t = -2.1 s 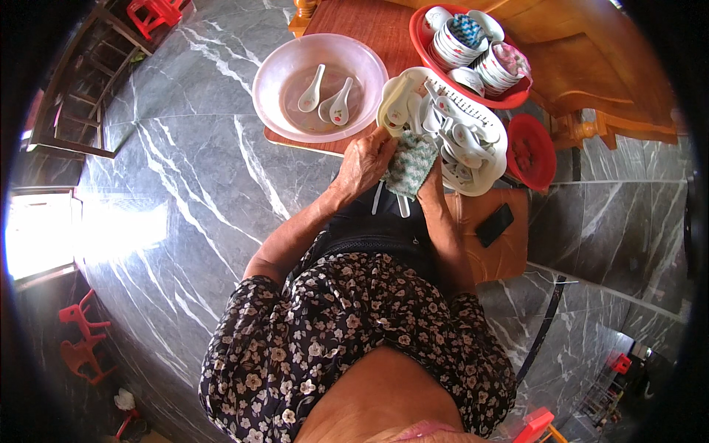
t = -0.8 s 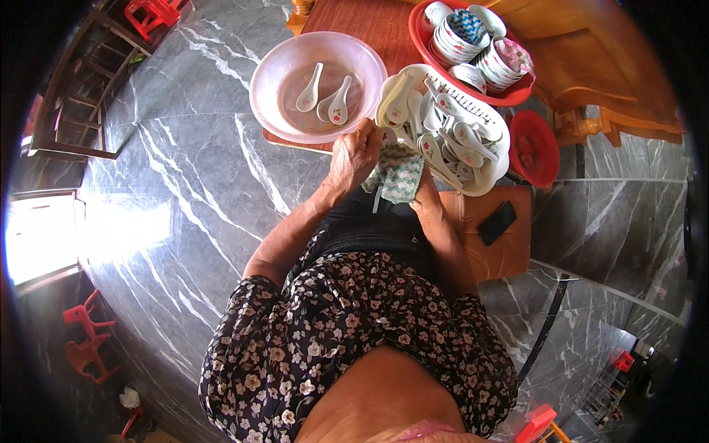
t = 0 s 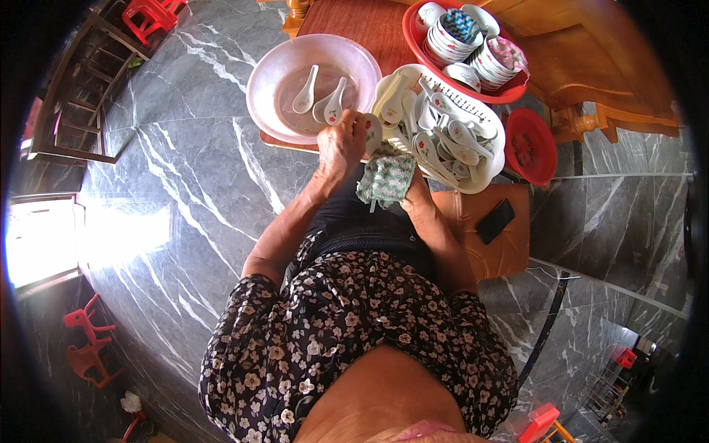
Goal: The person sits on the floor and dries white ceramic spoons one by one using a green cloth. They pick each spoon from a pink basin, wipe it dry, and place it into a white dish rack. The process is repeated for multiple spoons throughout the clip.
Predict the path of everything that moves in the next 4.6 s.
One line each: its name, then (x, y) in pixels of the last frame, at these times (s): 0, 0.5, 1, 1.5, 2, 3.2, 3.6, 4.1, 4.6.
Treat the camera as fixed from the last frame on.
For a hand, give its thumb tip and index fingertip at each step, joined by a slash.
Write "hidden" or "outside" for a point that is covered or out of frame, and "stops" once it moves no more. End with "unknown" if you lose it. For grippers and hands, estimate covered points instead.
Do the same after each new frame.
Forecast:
green and white cloth: (387, 179) (391, 180) (400, 167) (392, 172) (413, 172) (411, 166) (433, 154) (404, 169) (432, 157)
white ceramic spoon: (371, 137) (366, 136) (366, 136) (367, 137) (367, 137) (407, 135) (396, 159) (396, 135) (393, 162)
left hand: (363, 120)/(361, 122) (353, 116)/(349, 120) (380, 139)/(372, 140) (374, 133)/(372, 131) (349, 128)/(347, 126) (379, 157)/(378, 141) (383, 169)/(381, 159) (376, 160)/(373, 142) (386, 170)/(391, 161)
right hand: (389, 158)/(382, 154) (389, 164)/(383, 159) (388, 156)/(385, 144) (370, 175)/(372, 164) (391, 166)/(396, 163) (425, 143)/(410, 134) (449, 140)/(438, 129) (405, 149)/(393, 142) (441, 143)/(425, 133)

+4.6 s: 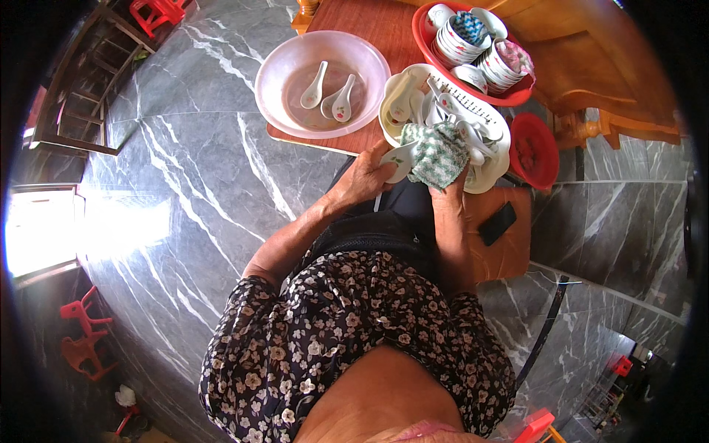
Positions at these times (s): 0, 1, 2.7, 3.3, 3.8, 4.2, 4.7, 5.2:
green and white cloth: (439, 155) (417, 172) (433, 157) (407, 180) (415, 184) (405, 178) (402, 183) (408, 189)
white ceramic spoon: (401, 158) (404, 138) (360, 142) (373, 155) (376, 148) (380, 149) (374, 148) (379, 136)
left hand: (394, 166)/(399, 157) (397, 170)/(394, 145) (356, 165)/(357, 143) (376, 162)/(377, 154) (372, 145)/(374, 145) (388, 155)/(387, 157) (371, 132)/(375, 144) (374, 143)/(384, 128)
right hand: (448, 141)/(432, 131) (419, 154)/(410, 143) (428, 150)/(421, 131) (392, 177)/(387, 169) (408, 180)/(401, 161) (393, 180)/(390, 160) (391, 186)/(388, 170) (410, 173)/(398, 158)

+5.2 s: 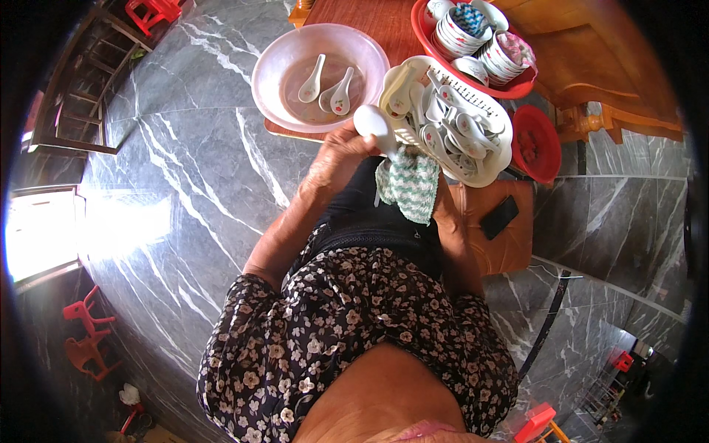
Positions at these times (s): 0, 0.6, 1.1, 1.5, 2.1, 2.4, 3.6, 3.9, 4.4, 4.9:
green and white cloth: (409, 184) (419, 156) (427, 156) (439, 153) (417, 159) (434, 156) (426, 160) (439, 159) (422, 162) (416, 164)
white ceramic spoon: (378, 130) (381, 123) (393, 141) (403, 157) (402, 164) (401, 168) (392, 166) (403, 166) (398, 166) (405, 168)
left hand: (373, 137)/(383, 122) (381, 150)/(384, 140) (399, 183)/(402, 173) (393, 172)/(396, 177) (389, 173)/(395, 167) (394, 179)/(404, 163) (386, 155)/(395, 169) (389, 158)/(397, 172) (399, 174)/(397, 171) (393, 185)/(393, 177)
right hand: (411, 168)/(398, 153) (397, 161)/(402, 135) (410, 154)/(413, 132) (426, 148)/(429, 133) (433, 144)/(414, 135) (421, 149)/(425, 135) (426, 150)/(416, 133) (427, 154)/(434, 134) (406, 161)/(406, 141) (417, 159)/(410, 141)

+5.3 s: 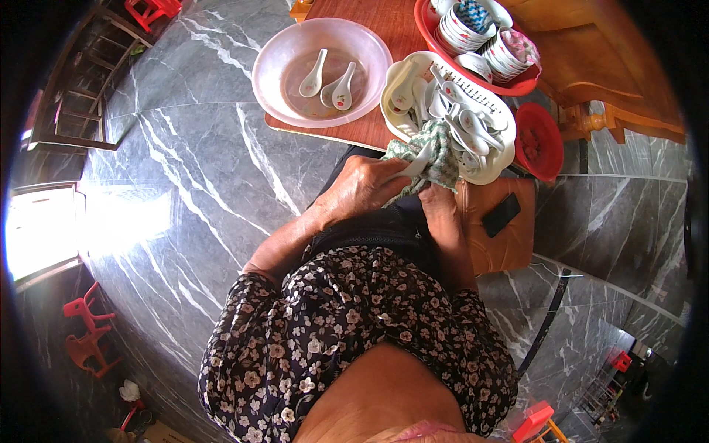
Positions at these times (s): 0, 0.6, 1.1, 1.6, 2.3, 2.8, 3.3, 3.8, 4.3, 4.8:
green and white cloth: (430, 158) (426, 168) (425, 176) (440, 157) (426, 158) (438, 160) (424, 157) (427, 159) (423, 153) (419, 155)
white ceramic spoon: (415, 166) (404, 175) (402, 175) (430, 164) (393, 166) (417, 167) (396, 149) (400, 148) (390, 122) (415, 115)
left hand: (404, 183)/(410, 167) (398, 185)/(398, 180) (396, 180)/(398, 174) (416, 181)/(420, 163) (407, 173)/(409, 161) (413, 175)/(415, 164) (388, 138)/(392, 155) (383, 140)/(384, 156) (378, 143)/(391, 135) (398, 166)/(406, 148)
right hand: (431, 149)/(437, 131) (414, 159)/(413, 144) (405, 170)/(412, 155) (451, 144)/(435, 135) (409, 159)/(407, 142) (426, 157)/(425, 142) (421, 150)/(408, 136) (403, 153)/(418, 129) (411, 145)/(429, 127) (426, 138)/(410, 129)

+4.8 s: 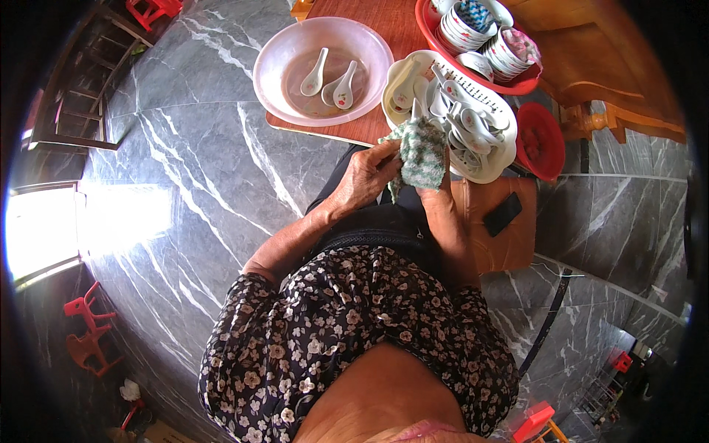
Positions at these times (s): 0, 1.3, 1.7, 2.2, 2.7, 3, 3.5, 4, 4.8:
green and white cloth: (420, 153) (421, 154) (413, 160) (405, 177) (403, 179) (406, 173) (399, 172) stops
white ceramic spoon: (415, 113) (422, 118) (401, 116) (376, 128) (380, 145) (386, 153) (373, 137) (375, 138) (382, 149)
left hand: (399, 165)/(407, 146) (395, 173)/(401, 137) (379, 122)/(380, 118) (359, 110)/(366, 114) (373, 133)/(376, 135) (387, 149)/(393, 146) (364, 126)/(372, 123) (366, 124)/(373, 124) (388, 158)/(392, 151)
right hand: (426, 136)/(410, 127) (431, 137)/(414, 129) (419, 139)/(406, 132) (415, 157)/(400, 154) (408, 165)/(396, 158) (418, 156)/(400, 144) (396, 166)/(391, 150) (416, 160)/(403, 147) (402, 156)/(388, 153)

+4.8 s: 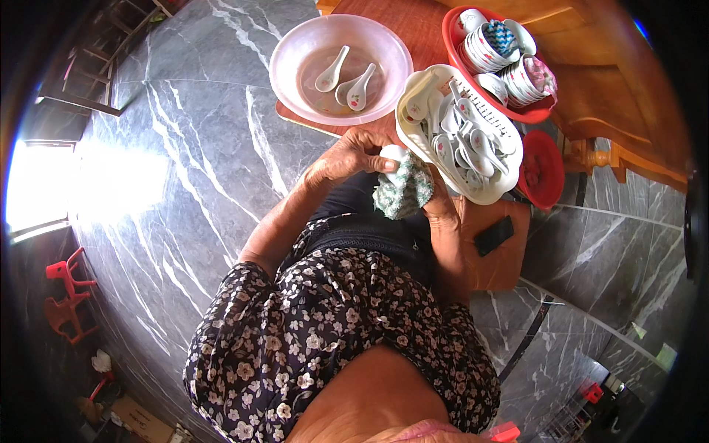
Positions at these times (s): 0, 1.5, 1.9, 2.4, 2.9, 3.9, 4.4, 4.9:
green and white cloth: (405, 186) (415, 175) (421, 181) (441, 153) (423, 156) (433, 169) (452, 164) (450, 160)
white ceramic spoon: (392, 158) (396, 160) (384, 149) (401, 128) (404, 165) (411, 147) (409, 157) (412, 182)
left hand: (397, 169)/(401, 163) (402, 159)/(399, 166) (367, 127)/(367, 136) (384, 152)/(383, 142) (404, 177)/(407, 166) (386, 153)/(385, 152) (383, 161)/(383, 162) (393, 178)/(399, 191)
right hand: (410, 169)/(396, 163) (409, 163)/(411, 158) (415, 169)/(417, 168) (451, 157)/(450, 138) (436, 135)/(431, 137) (441, 149)/(442, 143) (462, 149)/(467, 144) (458, 151)/(459, 144)

